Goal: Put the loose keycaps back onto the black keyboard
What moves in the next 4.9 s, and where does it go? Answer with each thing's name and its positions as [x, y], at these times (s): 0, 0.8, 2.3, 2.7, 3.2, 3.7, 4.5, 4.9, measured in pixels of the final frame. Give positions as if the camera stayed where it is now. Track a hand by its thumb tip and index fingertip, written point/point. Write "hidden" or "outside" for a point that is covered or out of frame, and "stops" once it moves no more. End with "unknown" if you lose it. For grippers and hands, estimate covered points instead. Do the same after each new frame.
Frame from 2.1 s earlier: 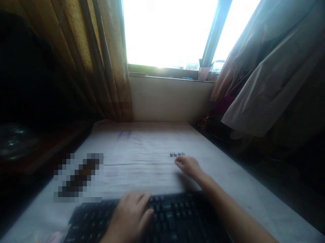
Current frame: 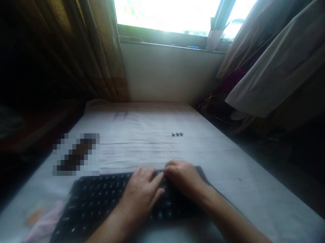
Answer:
small black keycap: [174, 134] [174, 134] [173, 134] [170, 158] hidden hidden hidden hidden
left hand: [160, 188]/[163, 174] [158, 186]/[162, 175] [141, 169]/[141, 177] [142, 171]/[143, 175] [160, 189]/[165, 175] [165, 189]/[169, 174] [168, 186]/[169, 176] [164, 184]/[167, 174]
right hand: [166, 172]/[164, 176] [168, 169]/[164, 171] [175, 134]/[172, 134] [173, 159]/[170, 159] [174, 172]/[170, 174] [173, 171]/[171, 174] [171, 173]/[170, 178] [176, 167]/[172, 169]

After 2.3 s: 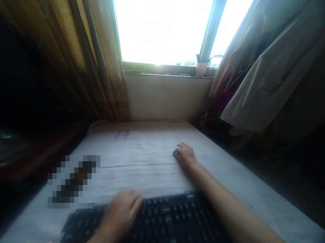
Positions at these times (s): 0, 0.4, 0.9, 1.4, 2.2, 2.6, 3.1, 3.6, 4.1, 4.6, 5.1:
small black keycap: [175, 154] [172, 183] hidden hidden hidden hidden hidden hidden hidden hidden hidden
small black keycap: [179, 154] [179, 154] [179, 154] [179, 154] [179, 154] [179, 154] [179, 154] [179, 152] [177, 164] hidden hidden
left hand: [142, 196]/[142, 206] [143, 198]/[144, 203] [163, 222]/[168, 203] [170, 222]/[173, 202] [172, 218]/[173, 204] [168, 214]/[170, 201] [165, 214]/[165, 197] [165, 214]/[164, 197] [165, 215]/[165, 197] [166, 214]/[165, 197] [174, 220]/[178, 202]
right hand: [176, 153]/[174, 153] [175, 183]/[173, 183] [178, 199]/[174, 202] [177, 198]/[174, 201] [175, 200]/[174, 206] [180, 193]/[176, 196] [183, 162]/[180, 164] [178, 153]/[178, 149] [178, 165]/[175, 165] [182, 200]/[178, 201] [180, 198]/[180, 205]

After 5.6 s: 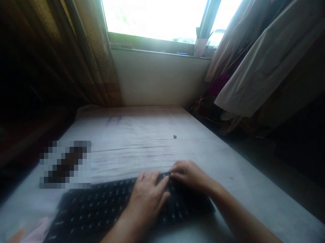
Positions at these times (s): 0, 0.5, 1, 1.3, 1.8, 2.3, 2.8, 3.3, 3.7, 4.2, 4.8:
left hand: [165, 192]/[169, 178] [166, 190]/[169, 178] [155, 185]/[158, 175] [156, 186]/[158, 175] [160, 186]/[162, 177] [160, 184]/[160, 181] [158, 184]/[158, 177] [157, 182]/[158, 177] [161, 179]/[159, 178] [162, 179]/[159, 178] [158, 180]/[158, 178]
right hand: [171, 175]/[168, 177] [172, 174]/[169, 175] [172, 178]/[168, 177] [172, 173]/[170, 175] [166, 174]/[166, 179] [165, 178]/[160, 180] [165, 177]/[163, 178] [165, 175]/[165, 176] [163, 179]/[163, 179] [163, 180]/[163, 180] [167, 175]/[164, 175]

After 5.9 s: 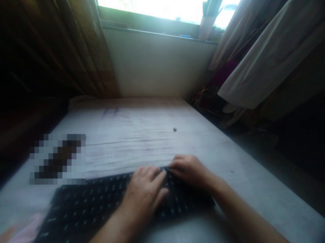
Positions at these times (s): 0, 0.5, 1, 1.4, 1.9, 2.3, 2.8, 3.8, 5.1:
small black keycap: [175, 129] [175, 129] [175, 129] [175, 129] [175, 129] [175, 129] [180, 161] hidden hidden
left hand: [163, 188]/[166, 174] [168, 188]/[169, 172] [168, 186]/[168, 173] [167, 185]/[169, 172] [167, 186]/[167, 171] [166, 186]/[166, 171] [165, 184]/[168, 172] [170, 182]/[173, 169] [170, 184]/[172, 169]
right hand: [171, 170]/[168, 170] [171, 169]/[172, 174] [174, 161]/[171, 163] [177, 151]/[174, 153] [174, 130]/[175, 127] [173, 130]/[174, 127] [180, 161]/[178, 160] [176, 169]/[172, 170] [176, 169]/[172, 170]

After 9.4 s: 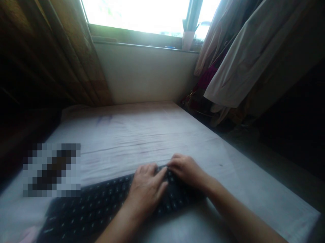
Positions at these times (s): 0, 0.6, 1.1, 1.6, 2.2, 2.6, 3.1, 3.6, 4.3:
black keyboard: [129, 198] [129, 198] [129, 198] [132, 200] [146, 187] [175, 151] [176, 146] [180, 151] [180, 151]
left hand: [164, 182]/[166, 169] [164, 182]/[166, 171] [160, 180]/[161, 166] outside/[122, 184] [121, 214]/[135, 167] [167, 172]/[165, 141] [159, 166]/[158, 143] [136, 169]/[135, 155] [110, 209]/[118, 191]
right hand: [170, 167]/[166, 169] [169, 165]/[167, 168] [178, 152]/[176, 154] [178, 156]/[175, 157] [189, 148]/[184, 148] [189, 149]/[183, 147] [187, 150]/[181, 149] [186, 150]/[181, 149] [172, 157]/[168, 154]

